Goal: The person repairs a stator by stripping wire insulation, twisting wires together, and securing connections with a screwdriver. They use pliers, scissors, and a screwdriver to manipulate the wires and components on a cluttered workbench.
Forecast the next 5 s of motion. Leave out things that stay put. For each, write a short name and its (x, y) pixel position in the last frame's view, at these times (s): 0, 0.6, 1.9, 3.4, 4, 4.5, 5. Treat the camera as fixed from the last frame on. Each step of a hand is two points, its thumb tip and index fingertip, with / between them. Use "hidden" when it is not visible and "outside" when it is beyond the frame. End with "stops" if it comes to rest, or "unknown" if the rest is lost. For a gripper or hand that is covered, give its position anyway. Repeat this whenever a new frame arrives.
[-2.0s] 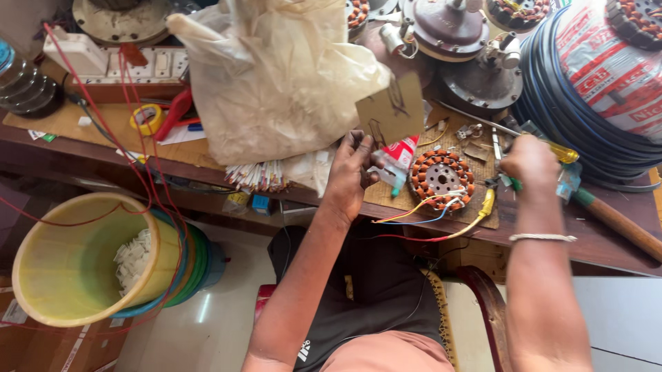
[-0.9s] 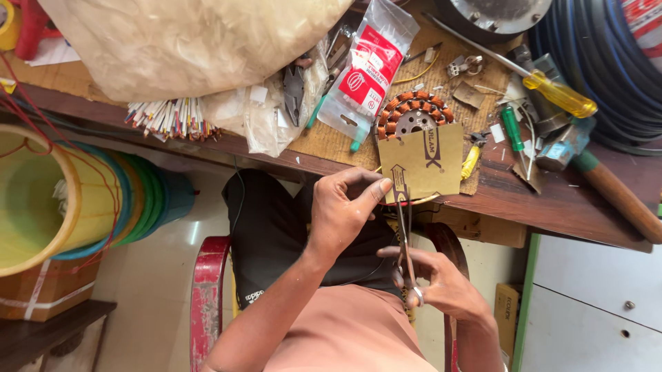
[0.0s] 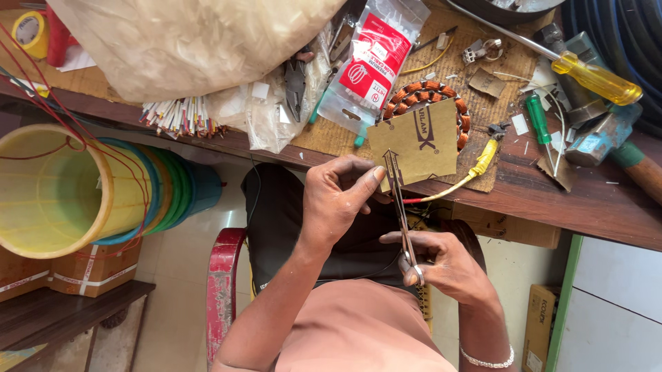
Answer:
brown printed card sheet: (415, 144) (409, 147) (409, 160) (384, 126) (384, 133) (382, 139) (382, 140)
metal scissors: (403, 225) (401, 221) (397, 227) (412, 246) (407, 237) (410, 243) (412, 244)
left hand: (379, 172)/(380, 172) (374, 165)/(376, 162) (371, 162)/(374, 165) (382, 154)/(390, 155) (385, 158)/(387, 181) (378, 166)/(387, 185) (379, 166)/(386, 186)
right hand: (400, 283)/(386, 241) (394, 279)/(386, 248) (388, 280)/(381, 245) (408, 301)/(390, 261) (405, 296)/(394, 269) (411, 301)/(400, 284) (435, 311)/(405, 290)

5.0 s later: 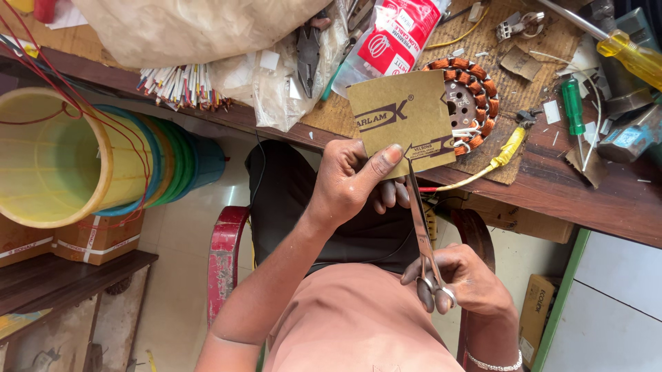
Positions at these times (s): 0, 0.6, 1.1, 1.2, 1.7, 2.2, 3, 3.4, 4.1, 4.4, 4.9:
brown printed card sheet: (401, 122) (407, 117) (419, 108) (419, 107) (424, 98) (426, 94) (433, 69) outside (436, 30) stops
metal scissors: (422, 236) (428, 233) (433, 231) (434, 229) (433, 222) (431, 222) (423, 198) (579, 118) (537, 87) stops
small brown card strip: hidden hidden hidden hidden hidden hidden hidden (437, 96) (442, 113) (466, 200) (508, 115)
left hand: (395, 152)/(402, 173) (400, 147)/(408, 168) (413, 138)/(418, 162) (415, 137)/(421, 160) (421, 126)/(425, 145) (422, 122)/(425, 145) (422, 102)/(421, 128) outside/(373, 29) (441, 104)/(448, 44) (447, 220)/(486, 230) (391, 173)/(389, 122)
right hand: (442, 306)/(410, 281) (460, 301)/(421, 283) (470, 295)/(424, 280) (470, 294)/(424, 280) (456, 286)/(425, 274) (440, 283)/(420, 269) (414, 260)/(407, 243) (560, 178)/(605, 156) (528, 146)/(528, 121) (493, 201)/(470, 170) (508, 116)/(509, 100)

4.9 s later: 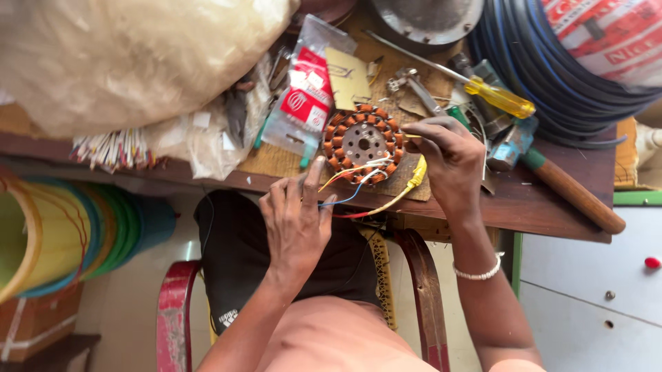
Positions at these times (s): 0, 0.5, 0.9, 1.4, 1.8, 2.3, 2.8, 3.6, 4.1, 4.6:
small brown card strip: (411, 136) (381, 135) hidden hidden hidden hidden hidden hidden hidden hidden
left hand: (334, 200)/(319, 157) (337, 183)/(328, 133) (361, 176)/(365, 143) (370, 176)/(365, 154) (375, 173)/(369, 154) (375, 172)/(361, 160) (366, 170)/(365, 156) (359, 170)/(368, 162) (357, 170)/(371, 160) (360, 170)/(376, 159)
right hand: (413, 137)/(409, 125) (388, 133)/(382, 120) (372, 158)/(364, 111) (383, 150)/(378, 132) (381, 166)/(384, 151) (382, 161)/(382, 148) (379, 164)/(378, 154) (385, 161)/(382, 148) (503, 199)/(512, 190) (402, 168)/(403, 152)

